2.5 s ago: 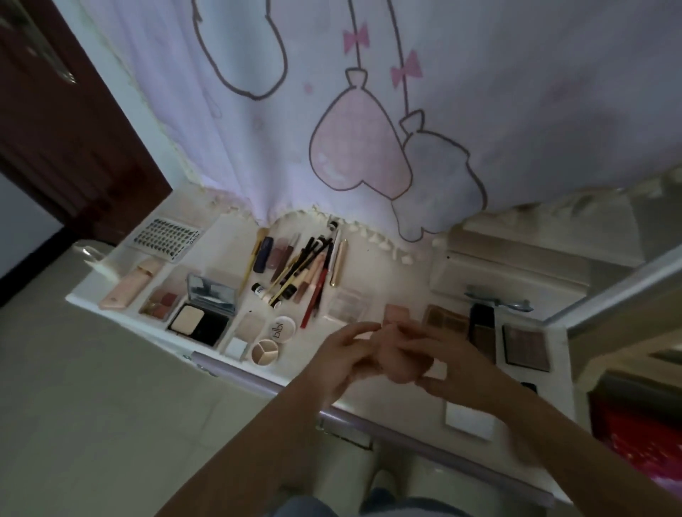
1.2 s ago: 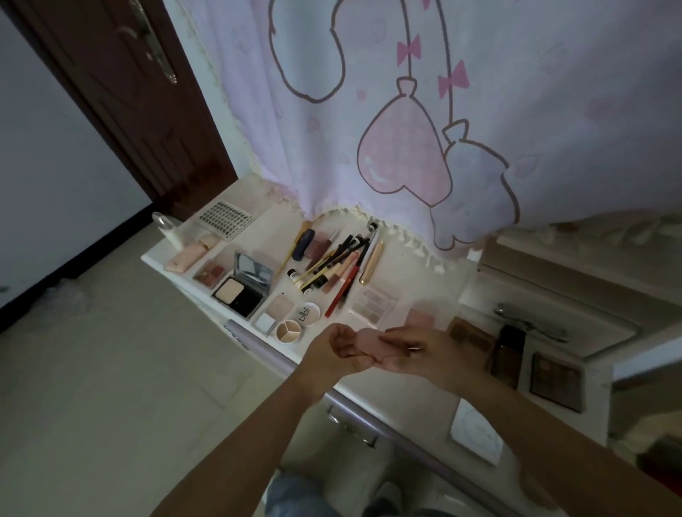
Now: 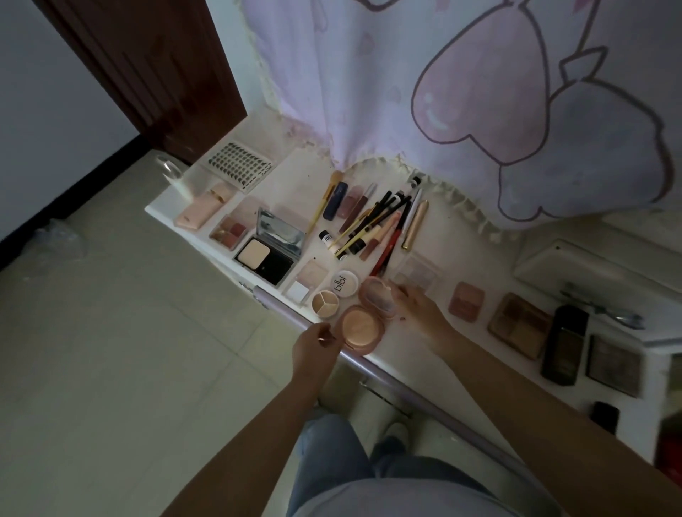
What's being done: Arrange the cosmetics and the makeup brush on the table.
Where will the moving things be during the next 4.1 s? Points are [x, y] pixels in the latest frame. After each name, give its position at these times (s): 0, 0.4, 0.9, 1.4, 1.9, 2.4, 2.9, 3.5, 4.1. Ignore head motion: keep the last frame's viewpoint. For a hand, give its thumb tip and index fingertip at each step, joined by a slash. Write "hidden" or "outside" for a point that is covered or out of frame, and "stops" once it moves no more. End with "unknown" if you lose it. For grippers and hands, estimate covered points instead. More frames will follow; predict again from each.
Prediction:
round pink powder compact: [364, 320] [393, 341] stops
white mirrored highlighter palette: hidden [538, 428] [542, 425] [564, 418] [566, 473] [498, 409] [431, 363] [439, 371] [447, 369]
left hand: [337, 333]/[333, 327] [417, 395]/[419, 361] [454, 397]/[437, 350] [476, 397]/[484, 366] [490, 412]/[491, 405] [427, 400]/[445, 379] [387, 382]/[385, 353] [397, 383]/[393, 347] [405, 379]/[430, 345]
right hand: [388, 285]/[383, 291] [502, 394]/[507, 368] [514, 438]/[518, 392] [515, 417]/[515, 393] [498, 443]/[489, 431] [487, 352]/[473, 361] [435, 315]/[435, 332] [455, 350]/[452, 350] [452, 362]/[448, 352]

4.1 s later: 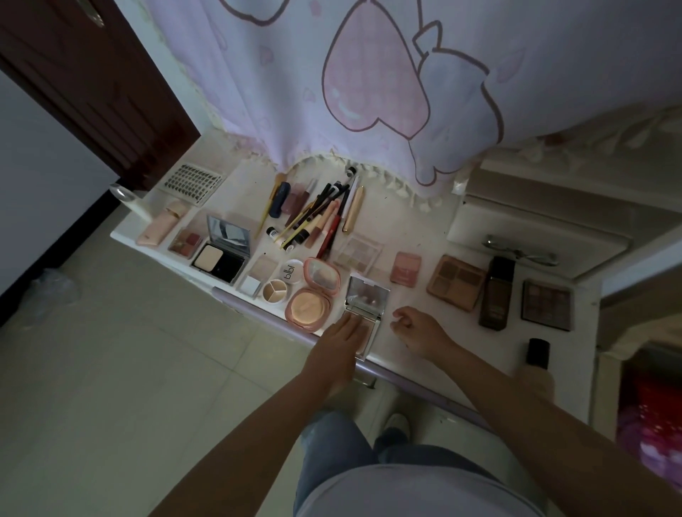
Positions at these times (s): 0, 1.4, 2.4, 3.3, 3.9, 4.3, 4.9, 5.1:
white mirrored highlighter palette: [361, 318] [370, 349] stops
beige foundation bottle with round black cap: [534, 375] [489, 342] [432, 272] [414, 258] [422, 275] [418, 284] [410, 296] [405, 330]
left hand: [347, 344]/[367, 310] [474, 404]/[464, 334] [428, 283]/[420, 257] [398, 270]/[390, 239] [383, 308]/[390, 274] [385, 315]/[388, 283] [399, 305]/[395, 278] [407, 336]/[405, 313]
right hand: [391, 322]/[390, 315] [515, 302]/[514, 330] [451, 236]/[452, 260] [433, 226]/[429, 233] [438, 271]/[433, 250] [439, 278]/[421, 243] [452, 286]/[444, 247] [487, 297]/[485, 290]

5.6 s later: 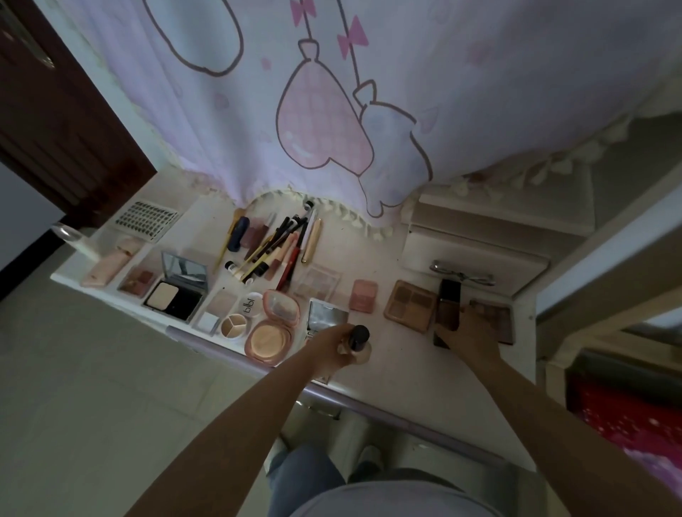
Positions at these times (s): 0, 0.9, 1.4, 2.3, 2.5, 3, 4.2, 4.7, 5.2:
dark square foundation bottle: [448, 311] [464, 330] [420, 366] [364, 338] [378, 340] [386, 364] [386, 359] [405, 354] [405, 354]
dark nine-pan eyeshadow palette: [494, 321] [494, 321] [494, 321] [494, 321] [494, 321] [494, 321] [497, 321] [546, 357] [550, 435]
left hand: [353, 357]/[359, 329] [413, 349]/[407, 302] [387, 372]/[387, 339] [341, 346]/[344, 311] [346, 353]/[348, 318] [365, 385]/[367, 343] [399, 372]/[378, 360] [469, 408]/[433, 375] [475, 423]/[456, 370]
right hand: [434, 328]/[459, 314] [448, 338]/[460, 316] [430, 370]/[429, 335] [416, 328]/[417, 292] [405, 341]/[399, 311] [398, 367]/[386, 337] [497, 348]/[484, 314] [515, 379]/[506, 347] [516, 411]/[515, 404]

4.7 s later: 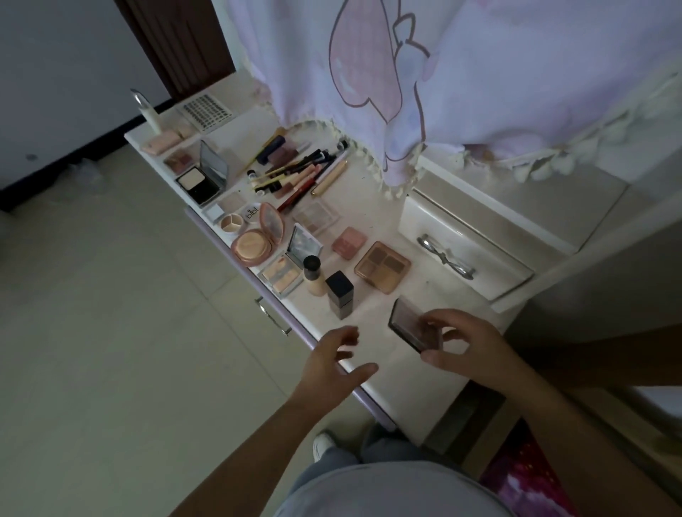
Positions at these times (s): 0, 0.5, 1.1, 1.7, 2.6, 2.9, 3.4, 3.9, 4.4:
dark nine-pan eyeshadow palette: [415, 327] [374, 368] [363, 355] stops
tan four-pan contour palette: [383, 267] [383, 267] [383, 267] [383, 267] [408, 290] [411, 324] [411, 376] [404, 394] [411, 388]
left hand: [370, 363]/[356, 325] [356, 369]/[361, 320] [340, 361]/[340, 346] [337, 354]/[332, 349] [390, 298]/[380, 269] [389, 321]/[391, 291] [366, 389]/[380, 360] [368, 409]/[367, 390] [355, 393]/[357, 389]
right hand: [415, 355]/[415, 320] [393, 375]/[383, 361] [390, 334]/[383, 339] [391, 293]/[393, 292] [403, 314]/[402, 278] [404, 343]/[407, 310] [449, 335]/[426, 342] [439, 357]/[420, 365] [441, 335]/[436, 327]

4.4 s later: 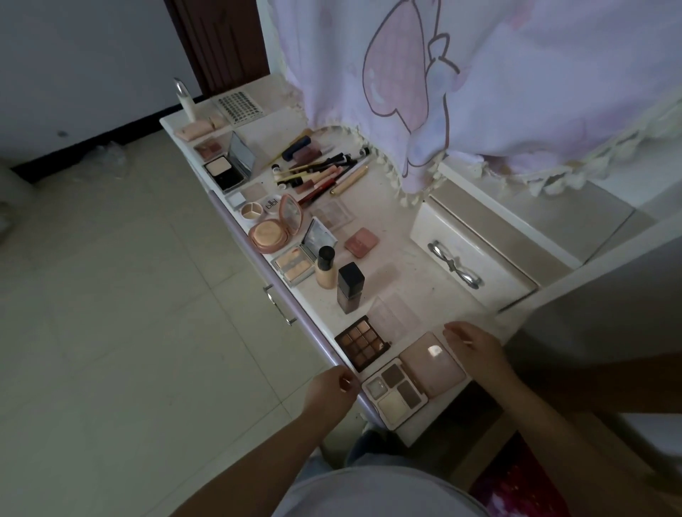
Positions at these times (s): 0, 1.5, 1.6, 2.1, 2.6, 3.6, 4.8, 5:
small pink blush compact: [361, 242] [410, 251] [422, 248] [450, 241] [468, 276] [449, 330] hidden hidden
clear pastel eyeshadow palette: [331, 213] [331, 213] [331, 213] [331, 213] [331, 213] [331, 213] [329, 208] [339, 177]
left hand: [354, 380]/[356, 377] [393, 264]/[396, 221] [405, 263]/[411, 218] [415, 256]/[438, 224] [434, 282]/[457, 258] [407, 285]/[416, 274] [288, 177]/[299, 167] [308, 171]/[318, 155]
right hand: [443, 332]/[439, 326] [418, 270]/[406, 237] [430, 267]/[422, 238] [464, 225]/[462, 229] [516, 242]/[497, 252] [473, 317]/[471, 320] [324, 217]/[338, 206] [326, 187]/[336, 174]

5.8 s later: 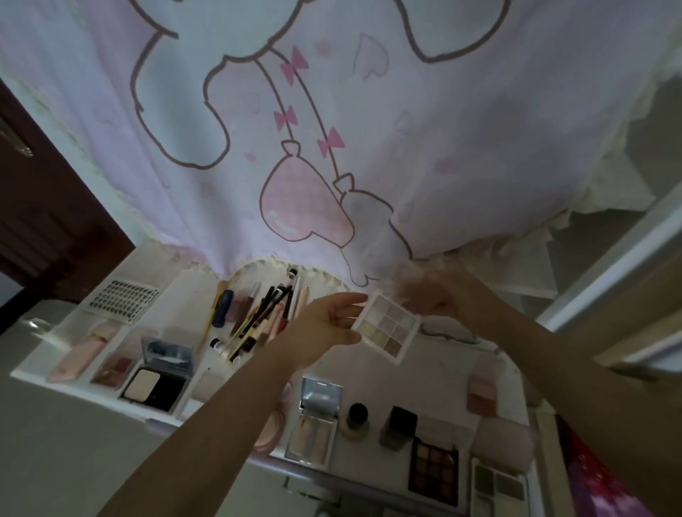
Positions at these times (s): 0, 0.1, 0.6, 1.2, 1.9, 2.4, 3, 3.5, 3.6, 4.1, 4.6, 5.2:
clear pastel eyeshadow palette: [386, 325] [390, 333] [413, 391] [418, 378] stops
slim gold mascara tube: [302, 301] [302, 301] [302, 301] [302, 301] [302, 301] [291, 309] [288, 184] [305, 112] [300, 121] [313, 107] [320, 145] [313, 156]
left hand: [352, 342]/[367, 303] [356, 352]/[369, 320] [390, 395]/[392, 382] [384, 373]/[386, 355] [241, 319]/[249, 310] [248, 312]/[254, 306] [290, 189]/[286, 183] [282, 119]/[280, 110] [298, 123]/[303, 121] [310, 110]/[309, 112] [319, 140]/[321, 133] [312, 157]/[297, 165]
right hand: [413, 275]/[403, 285] [423, 279]/[413, 297] [426, 345]/[430, 363] [437, 366]/[444, 377] [303, 294]/[303, 293] [308, 292]/[307, 300] [299, 140]/[294, 145] [349, 119]/[338, 127] [335, 134]/[327, 145] [328, 67]/[326, 113] [320, 107]/[319, 141] [332, 135]/[329, 150]

